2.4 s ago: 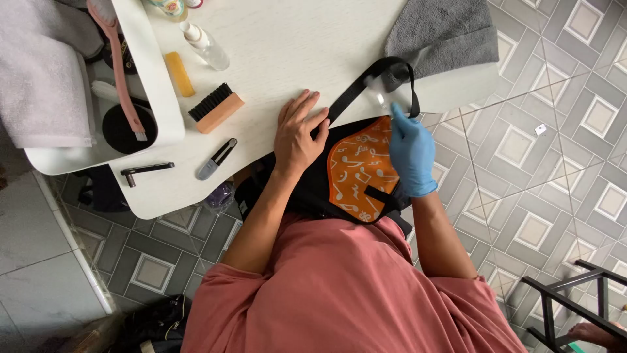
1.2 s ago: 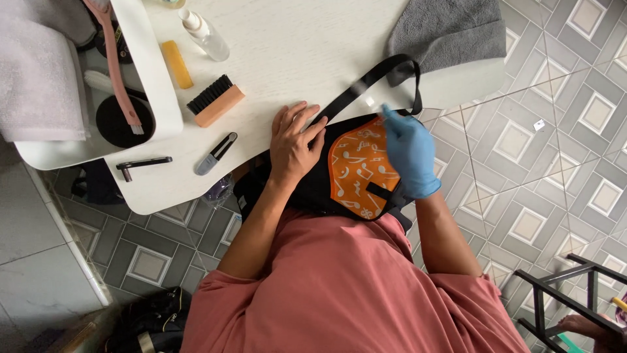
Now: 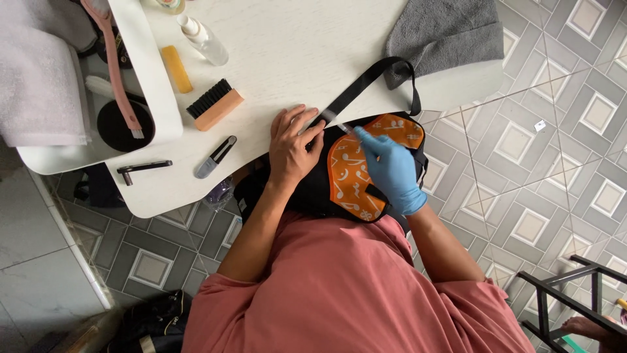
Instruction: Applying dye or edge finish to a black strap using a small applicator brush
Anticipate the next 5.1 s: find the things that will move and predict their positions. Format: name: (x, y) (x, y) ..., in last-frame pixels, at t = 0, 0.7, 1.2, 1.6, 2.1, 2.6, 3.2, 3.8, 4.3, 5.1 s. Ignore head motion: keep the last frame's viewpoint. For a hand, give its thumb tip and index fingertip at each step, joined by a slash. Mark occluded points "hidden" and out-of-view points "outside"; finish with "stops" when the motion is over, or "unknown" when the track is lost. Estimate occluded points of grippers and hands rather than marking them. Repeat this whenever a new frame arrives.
black and orange bag with black shoulder strap: (353, 167) (353, 167) (358, 169) (363, 168) (363, 171) (371, 183) (392, 186) (383, 169) (371, 169) (426, 193)
small clear-handled toothbrush: (339, 125) (376, 94) (402, 87) (424, 83) (415, 86) (386, 104) (439, 115) (423, 79) (419, 93) (546, 125)
left hand: (322, 131)/(325, 123) (321, 131)/(325, 123) (321, 131)/(325, 123) (316, 133)/(324, 118) (364, 110)/(353, 92) (379, 155)/(358, 177) (389, 182)/(372, 200) (327, 111)/(318, 132) (321, 94)/(312, 112) (519, 247)/(486, 250)
right hand: (363, 145)/(357, 130) (392, 119)/(387, 101) (412, 116)/(413, 91) (411, 111)/(420, 100) (400, 118)/(403, 109) (384, 127)/(391, 111) (447, 139)/(438, 138) (437, 106)/(432, 109) (427, 119)/(428, 120) (520, 163)/(515, 165)

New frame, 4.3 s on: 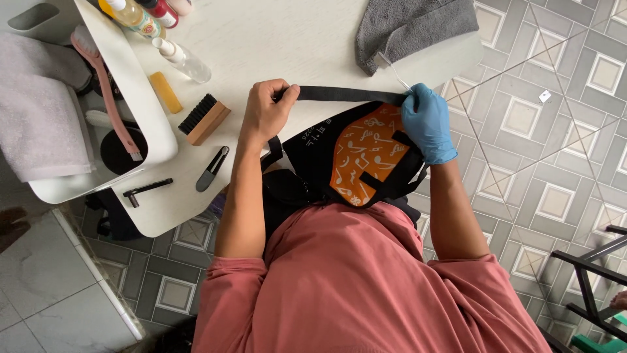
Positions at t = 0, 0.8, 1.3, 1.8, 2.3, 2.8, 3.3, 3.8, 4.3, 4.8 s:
black and orange bag with black shoulder strap: (361, 155) (409, 163) (487, 150) (487, 56) (458, 86) (452, 92) (449, 91) (461, 82) (486, 69) (467, 81)
small clear-handled toothbrush: (396, 75) (525, 80) outside outside (477, 11) (492, 18) (492, 42) (506, 38) (529, 23) (508, 43)
left hand: (296, 89)/(291, 108) (477, 179)/(453, 194) (533, 145)/(497, 162) (490, 40)/(462, 70) (400, 18)/(385, 41) (375, 67)/(369, 85) (399, 54)/(390, 76) (344, 78)/(339, 92) (347, 89)/(340, 107) (331, 88)/(323, 92)
right hand: (409, 98)/(411, 100) (508, 123)/(502, 127) outside outside/(540, 9) (480, 23)/(473, 17) (474, 46)/(478, 32) (466, 67)/(469, 61) (483, 62)/(489, 54) (528, 34)/(531, 27) (495, 66)/(508, 48)

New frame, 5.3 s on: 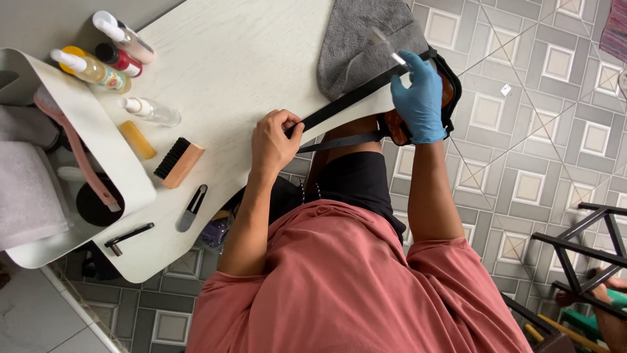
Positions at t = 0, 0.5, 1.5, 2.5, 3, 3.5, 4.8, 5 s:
black and orange bag with black shoulder strap: (443, 96) (425, 105) (414, 107) (421, 105) (429, 98) (396, 127) (412, 108) (416, 110)
small clear-handled toothbrush: (394, 54) (331, 30) hidden outside outside hidden (338, 122) (352, 119)
dark gray towel: (364, 49) (357, 18) (259, 43) (238, 34) (226, 60) stops
right hand: (397, 76)/(399, 53) (347, 39)/(347, 48) (265, 7)/(269, 6) outside outside unknown

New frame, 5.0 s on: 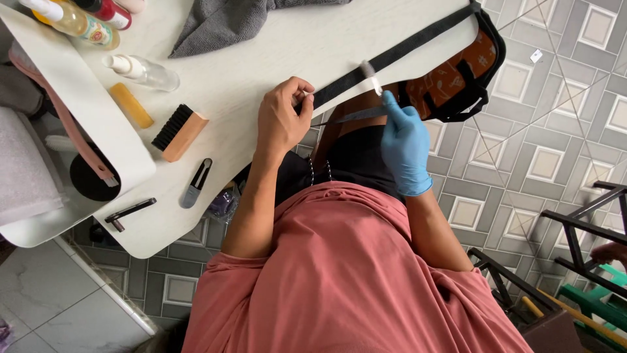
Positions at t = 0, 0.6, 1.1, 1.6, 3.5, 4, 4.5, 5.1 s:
black and orange bag with black shoulder strap: (457, 76) (456, 80) (458, 80) (465, 75) (427, 96) (427, 97) (477, 66) (463, 75)
small clear-handled toothbrush: (376, 85) (367, 95) (352, 103) (385, 84) hidden outside (396, 70) (366, 91)
right hand: (385, 120)/(379, 96) (381, 124)/(373, 101) (379, 129)/(369, 103) (408, 111)/(397, 87) unknown

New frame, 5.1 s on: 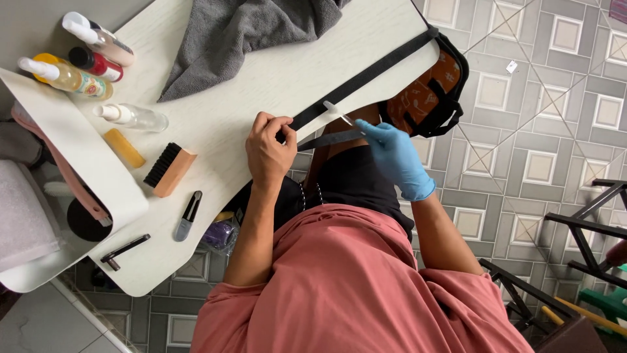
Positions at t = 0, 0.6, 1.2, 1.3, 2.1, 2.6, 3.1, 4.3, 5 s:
black and orange bag with black shoulder strap: (427, 96) (445, 82) (426, 99) (417, 105) (415, 100) (430, 93) (425, 95) (420, 99) (426, 96)
small clear-handled toothbrush: (344, 118) (407, 76) (442, 48) (420, 61) (426, 58) (358, 100) (348, 116) (409, 68) (334, 119)
right hand: (374, 130)/(364, 114) (418, 104)/(413, 83) (453, 77)/(446, 63) (439, 87)/(428, 75) (430, 92)/(429, 71) (383, 124)/(377, 100) (373, 130)/(366, 109) (425, 89)/(422, 70) (366, 128)/(358, 112)

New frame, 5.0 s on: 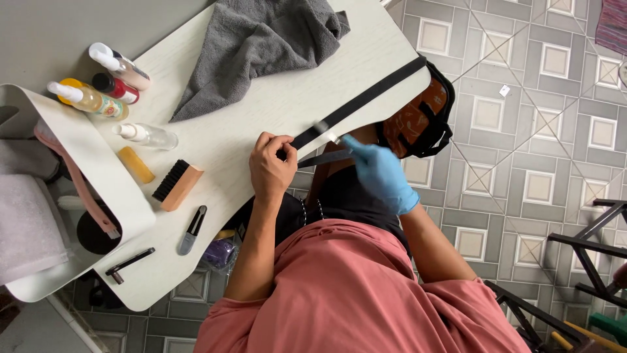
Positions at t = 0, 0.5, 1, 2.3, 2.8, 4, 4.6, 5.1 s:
black and orange bag with black shoulder strap: (419, 116) (418, 117) (419, 118) (422, 116) (427, 111) (411, 121) (403, 129) (389, 134)
small clear-handled toothbrush: (334, 137) (339, 139) (358, 121) (341, 133) (365, 120) (365, 122) (324, 148) hidden
left hand: (285, 147)/(291, 142) (285, 147)/(291, 142) (284, 146)/(287, 142) (283, 145)/(283, 150) (283, 146)/(283, 150) (281, 157)/(274, 142) (282, 159)/(272, 145) (279, 161)/(273, 149)
right hand: (365, 145)/(356, 130) (361, 159)/(354, 139) (368, 150)/(362, 129) (366, 150)/(359, 133) (388, 136)/(382, 118) (376, 149)/(370, 128) (347, 159)/(338, 141) unknown

